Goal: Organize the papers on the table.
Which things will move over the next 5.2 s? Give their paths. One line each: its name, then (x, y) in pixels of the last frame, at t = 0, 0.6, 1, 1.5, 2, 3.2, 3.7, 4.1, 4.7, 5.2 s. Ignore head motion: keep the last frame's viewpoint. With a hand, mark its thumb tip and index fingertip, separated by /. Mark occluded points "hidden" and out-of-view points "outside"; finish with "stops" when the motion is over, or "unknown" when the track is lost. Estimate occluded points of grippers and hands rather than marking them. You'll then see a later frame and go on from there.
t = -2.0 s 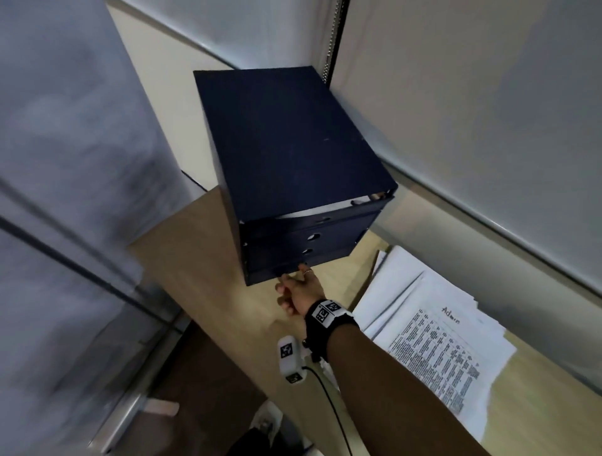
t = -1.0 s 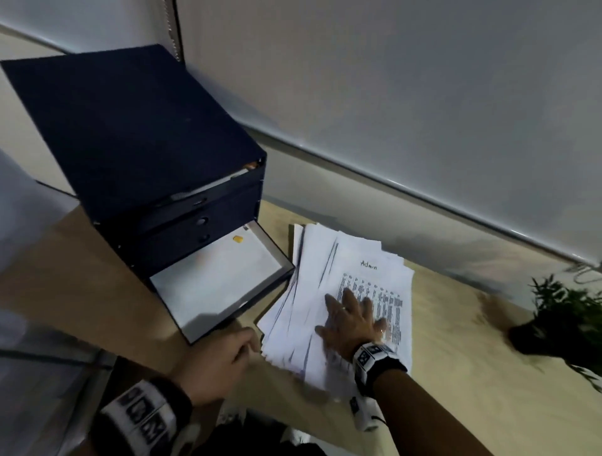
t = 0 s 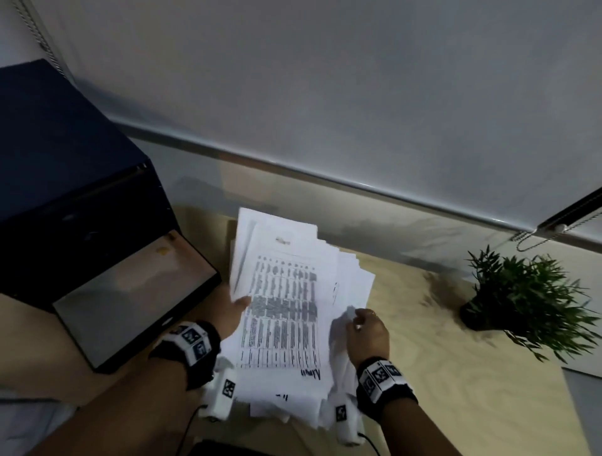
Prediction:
stack of printed white papers: (287, 310) (187, 264) (169, 267) (173, 265) (223, 307) (263, 321) (243, 259) (219, 225) (168, 209) (209, 265)
left hand: (253, 290)/(232, 283) (158, 256)/(152, 245) (148, 259)/(141, 251) (151, 256)/(145, 246) (193, 280)/(183, 257) (238, 306)/(236, 286) (228, 267)/(221, 252) (198, 237)/(190, 233) (161, 232)/(158, 231) (196, 274)/(187, 262)
right hand: (350, 323)/(353, 316) (282, 319)/(328, 293) (313, 329)/(341, 322) (300, 324)/(338, 304) (323, 327)/(329, 337) (315, 319)/(325, 317) (300, 272)/(312, 267) (276, 329)/(324, 306) (294, 334)/(338, 311) (347, 308)/(362, 303)

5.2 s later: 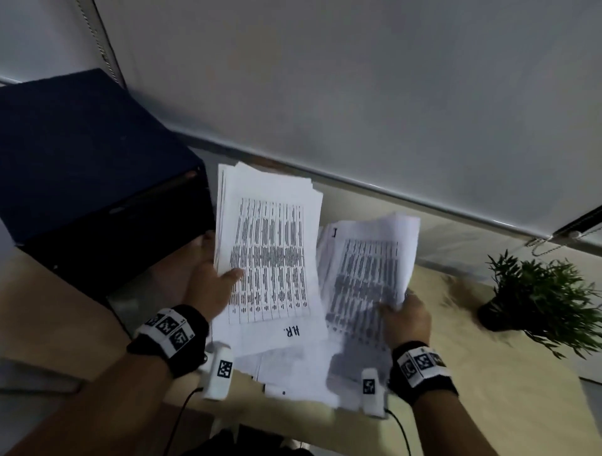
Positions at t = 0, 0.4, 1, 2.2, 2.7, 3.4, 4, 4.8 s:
stack of printed white papers: (271, 259) (303, 322) (311, 311) (321, 265) (277, 216) (225, 213) (225, 218) (325, 297)
left hand: (241, 269)/(231, 258) (275, 309)/(265, 306) (279, 295)/(269, 307) (293, 270)/(285, 258) (245, 222)/(231, 223) (197, 222)/(177, 216) (200, 229)/(185, 224) (275, 293)/(265, 282)
right hand: (380, 304)/(392, 300) (427, 259)/(445, 257) (354, 305)/(365, 281) (347, 269)/(359, 255) (334, 306)/(374, 302) (322, 317)/(343, 311) (316, 313)/(330, 321) (385, 280)/(391, 280)

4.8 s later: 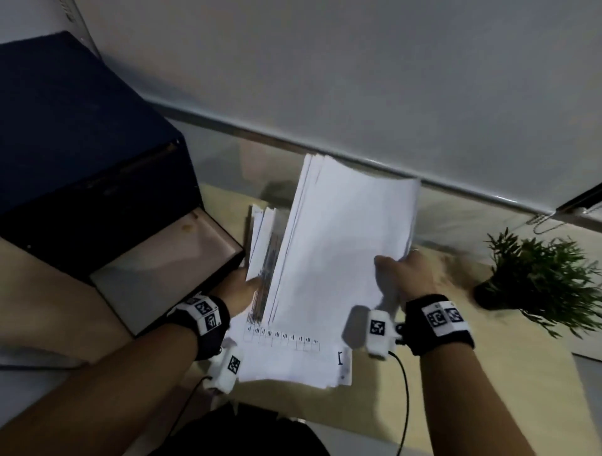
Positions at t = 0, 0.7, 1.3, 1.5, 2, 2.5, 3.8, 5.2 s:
stack of printed white papers: (315, 277) (257, 249) (226, 227) (235, 238) (273, 285) (311, 286) (310, 204) (229, 203)
left hand: (264, 274)/(254, 262) (221, 245)/(213, 230) (189, 230)/(183, 215) (207, 240)/(200, 219) (242, 270)/(236, 254) (255, 270)/(258, 279) (250, 215)/(250, 206) (199, 209)/(188, 202)
right hand: (376, 260)/(383, 260) (313, 294)/(347, 288) (310, 304)/(334, 298) (340, 312)/(363, 310) (403, 254)/(421, 250) (354, 272)/(371, 261) (337, 224)/(349, 227) (331, 301)/(365, 292)

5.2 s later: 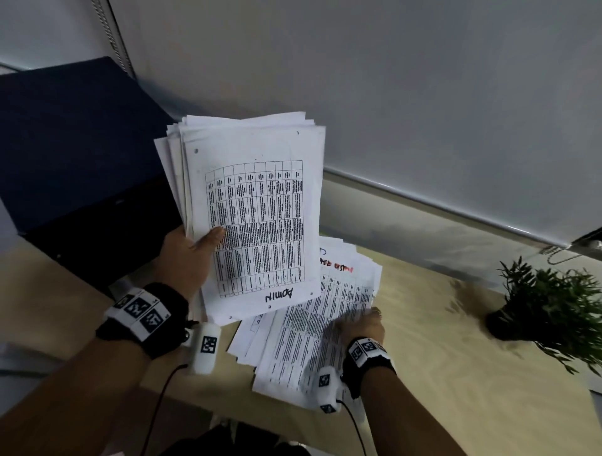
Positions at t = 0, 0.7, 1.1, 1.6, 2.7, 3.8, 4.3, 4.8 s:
stack of printed white papers: (252, 221) (231, 223) (290, 296) (325, 324) (336, 267) (339, 259) (341, 254) (337, 257)
left hand: (223, 225)/(214, 218) (204, 231)/(202, 229) (265, 281)/(255, 289) (272, 288)/(264, 286) (298, 262)/(299, 249) (310, 235)/(295, 212) (299, 188)/(302, 192) (296, 187)/(298, 183)
right hand: (343, 322)/(377, 314) (327, 314)/(343, 315) (438, 263)/(456, 261) (366, 316)/(380, 314) (371, 270)/(377, 267) (415, 227)/(429, 216) (387, 245)/(413, 229) (418, 235)/(413, 228)

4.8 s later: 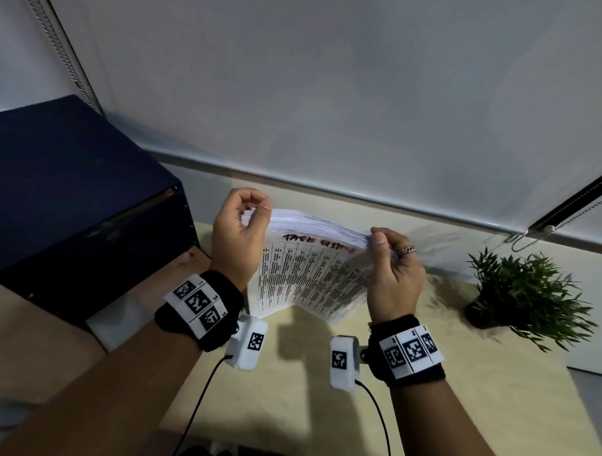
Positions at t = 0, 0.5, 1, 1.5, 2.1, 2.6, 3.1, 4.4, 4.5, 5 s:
stack of printed white papers: (309, 265) (313, 263) (312, 270) (311, 271) (309, 262) (310, 290) (312, 261) (314, 272) stops
left hand: (264, 203)/(265, 199) (289, 232)/(273, 211) (275, 212)/(277, 213) (289, 240)/(274, 230) (281, 222)/(278, 213) (287, 259)/(279, 239) (292, 244)/(281, 229) (267, 207)/(271, 211) (261, 204)/(271, 205) (289, 250)/(285, 235)
right hand: (381, 236)/(376, 230) (360, 248)/(375, 238) (374, 232)/(386, 221) (368, 240)/(376, 236) (343, 262)/(380, 226) (348, 271)/(356, 261) (353, 258)/(359, 249) (382, 244)/(387, 237) (379, 246)/(389, 236) (350, 275)/(358, 261)

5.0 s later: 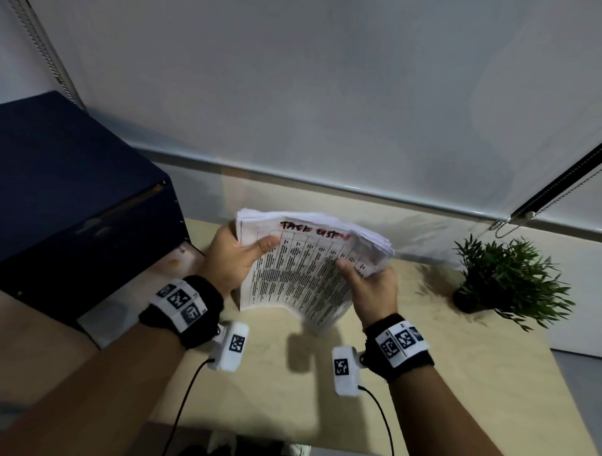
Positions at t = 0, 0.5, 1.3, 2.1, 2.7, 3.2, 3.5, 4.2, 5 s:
stack of printed white papers: (306, 265) (315, 254) (310, 282) (305, 283) (306, 289) (307, 293) (302, 295) (309, 260) (311, 259)
left hand: (279, 241)/(274, 226) (302, 220)/(311, 213) (255, 261)/(250, 257) (269, 264)/(260, 253) (266, 272)/(262, 259) (289, 270)/(290, 263) (292, 277)/(293, 266) (279, 274)/(277, 259) (252, 201)/(261, 191)
right hand: (339, 263)/(347, 249) (343, 243)/(353, 238) (373, 284)/(377, 278) (348, 289)/(361, 260) (367, 290)/(371, 283) (363, 285)/(366, 283) (362, 287)/(379, 259) (336, 268)/(347, 252) (375, 238)/(377, 222)

